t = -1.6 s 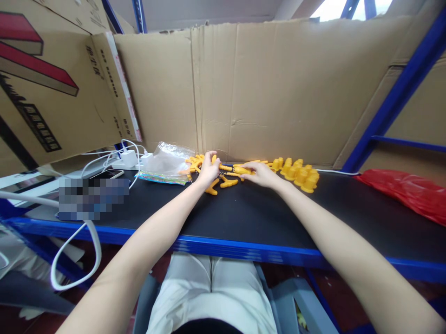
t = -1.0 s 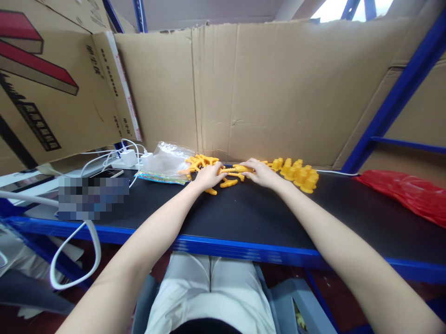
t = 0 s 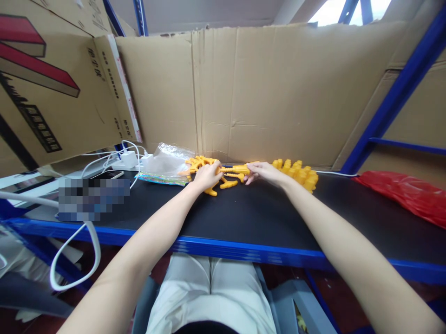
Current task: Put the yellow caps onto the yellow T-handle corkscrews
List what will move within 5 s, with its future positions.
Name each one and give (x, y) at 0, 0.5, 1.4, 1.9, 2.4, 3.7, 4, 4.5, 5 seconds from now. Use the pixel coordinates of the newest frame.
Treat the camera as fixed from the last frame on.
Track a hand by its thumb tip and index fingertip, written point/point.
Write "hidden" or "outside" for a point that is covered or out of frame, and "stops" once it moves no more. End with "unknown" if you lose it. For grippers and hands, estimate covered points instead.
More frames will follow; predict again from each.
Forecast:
left hand: (222, 172)/(221, 168) (221, 173)/(221, 167) (222, 173)/(222, 168) (227, 174)/(222, 168) stops

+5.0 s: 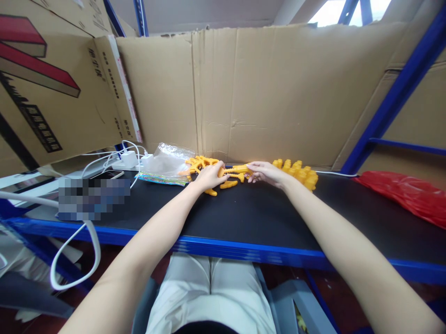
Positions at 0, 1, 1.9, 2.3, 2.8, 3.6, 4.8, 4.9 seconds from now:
yellow T-handle corkscrew: (224, 171) (239, 154) (244, 154) (238, 163) stops
yellow plastic cap: (242, 169) (255, 159) (259, 158) (250, 168) (244, 174) stops
yellow T-handle corkscrew: (238, 176) (238, 176) (236, 177) (230, 189) (230, 188) (231, 186) (224, 176) (224, 176)
left hand: (229, 176)/(225, 169) (233, 180)/(231, 174) (234, 181)/(230, 173) (229, 182)/(228, 183) (230, 183)/(228, 184) (236, 191)/(237, 186) (222, 163)/(224, 164) (223, 164)/(225, 165)
right hand: (245, 167)/(246, 170) (253, 158)/(257, 158) (254, 156)/(261, 156) (246, 171)/(247, 164) (242, 177)/(243, 170) (242, 176)/(241, 169) (261, 173)/(262, 171) (259, 177)/(260, 174)

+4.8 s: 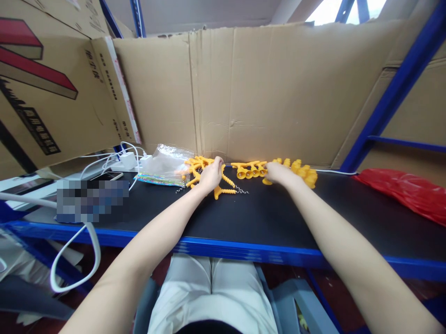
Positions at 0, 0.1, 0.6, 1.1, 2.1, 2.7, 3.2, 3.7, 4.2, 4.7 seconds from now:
yellow T-handle corkscrew: (223, 176) (223, 177) (218, 171) (217, 170) (215, 167) (219, 169) stops
yellow plastic cap: (268, 179) (263, 180) (250, 176) (241, 182) (245, 174) (240, 172) (239, 172) (238, 171) (236, 168) (241, 168)
right hand: (261, 173)/(262, 170) (258, 177)/(259, 173) (246, 183)/(248, 177) (242, 187)/(236, 182) (244, 181)/(245, 179) (238, 176)/(233, 170) (237, 176)/(231, 168) (236, 177)/(231, 168) (240, 175)/(237, 166) (245, 159)/(241, 167)

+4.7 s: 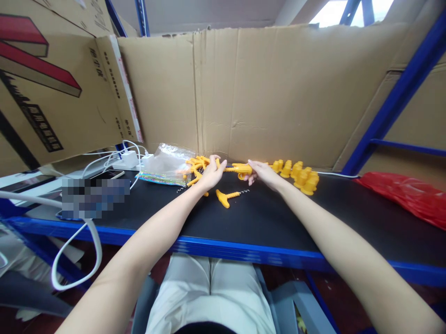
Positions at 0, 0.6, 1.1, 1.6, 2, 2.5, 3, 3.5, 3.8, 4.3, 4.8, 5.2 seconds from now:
yellow T-handle corkscrew: (222, 168) (222, 170) (222, 170) (223, 170) (223, 169) (224, 170) (224, 170) (224, 169) (234, 159) (246, 166) stops
yellow plastic cap: (242, 169) (240, 169) (240, 170) (240, 168) (241, 168) (240, 170) (241, 170) (241, 169) (254, 160) (260, 168) (255, 170) (253, 169)
left hand: (227, 163)/(222, 159) (219, 176)/(221, 167) (220, 176)/(220, 166) (228, 174)/(221, 166) (227, 171)/(221, 166) (220, 162)/(220, 164) (220, 161)/(220, 164) (221, 160)/(221, 162) (226, 162)/(223, 157) (239, 181)/(241, 177) (243, 180)/(243, 176) (238, 183)/(238, 178)
right hand: (247, 160)/(242, 168) (242, 172)/(243, 165) (242, 168)/(242, 170) (243, 171)/(244, 167) (244, 170)/(244, 167) (244, 167)/(243, 174) (244, 166)/(243, 172) (244, 161)/(243, 171) (257, 153)/(258, 159) (258, 170)/(261, 165) (255, 174)/(254, 160) (253, 178)/(253, 160)

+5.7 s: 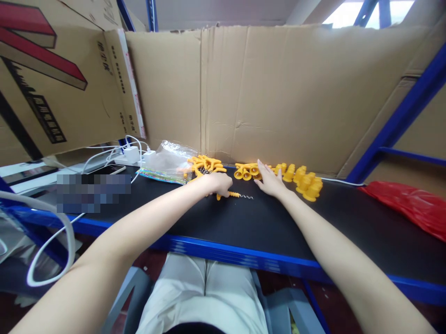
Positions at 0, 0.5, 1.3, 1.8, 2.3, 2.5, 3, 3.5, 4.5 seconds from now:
yellow T-handle corkscrew: (226, 194) (227, 189) (227, 189) (227, 189) (227, 189) (224, 180) (225, 177) (226, 175) (226, 173)
yellow plastic cap: (310, 194) hidden hidden (309, 194) (289, 193) (270, 188) (255, 178) (246, 176) (249, 174)
left hand: (225, 196)/(224, 195) (226, 192)/(225, 188) (228, 192)/(225, 189) (226, 192)/(225, 189) (226, 191)/(224, 189) (224, 183)/(224, 181) (223, 181)/(224, 177) (225, 179)/(226, 177) (224, 177)/(226, 172)
right hand: (257, 179)/(257, 161) (292, 163)/(297, 160) unknown

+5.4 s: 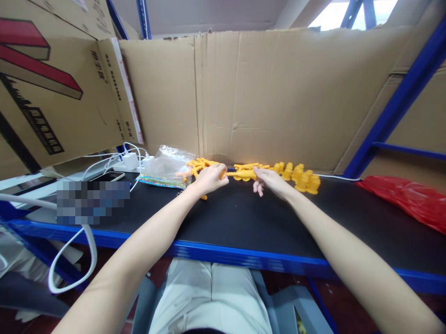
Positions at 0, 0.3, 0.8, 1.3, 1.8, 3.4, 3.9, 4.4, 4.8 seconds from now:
yellow T-handle corkscrew: (226, 173) (225, 173) (224, 173) (224, 173) (224, 173) (237, 168) stops
yellow plastic cap: (247, 173) (247, 173) (244, 173) (244, 173) (244, 174) (233, 175) stops
yellow T-handle corkscrew: (203, 196) (203, 196) (203, 196) (203, 196) (203, 196) hidden (215, 185) (220, 178) (222, 179)
yellow plastic cap: hidden hidden hidden hidden hidden hidden (296, 184) (262, 183) (258, 183)
right hand: (252, 168)/(248, 177) (253, 166)/(246, 174) (250, 177)/(248, 168) (250, 176)/(247, 170) (248, 177)/(247, 170) (283, 168)/(285, 156) (293, 180)/(296, 179) (263, 183)/(270, 177) (255, 187)/(262, 187)

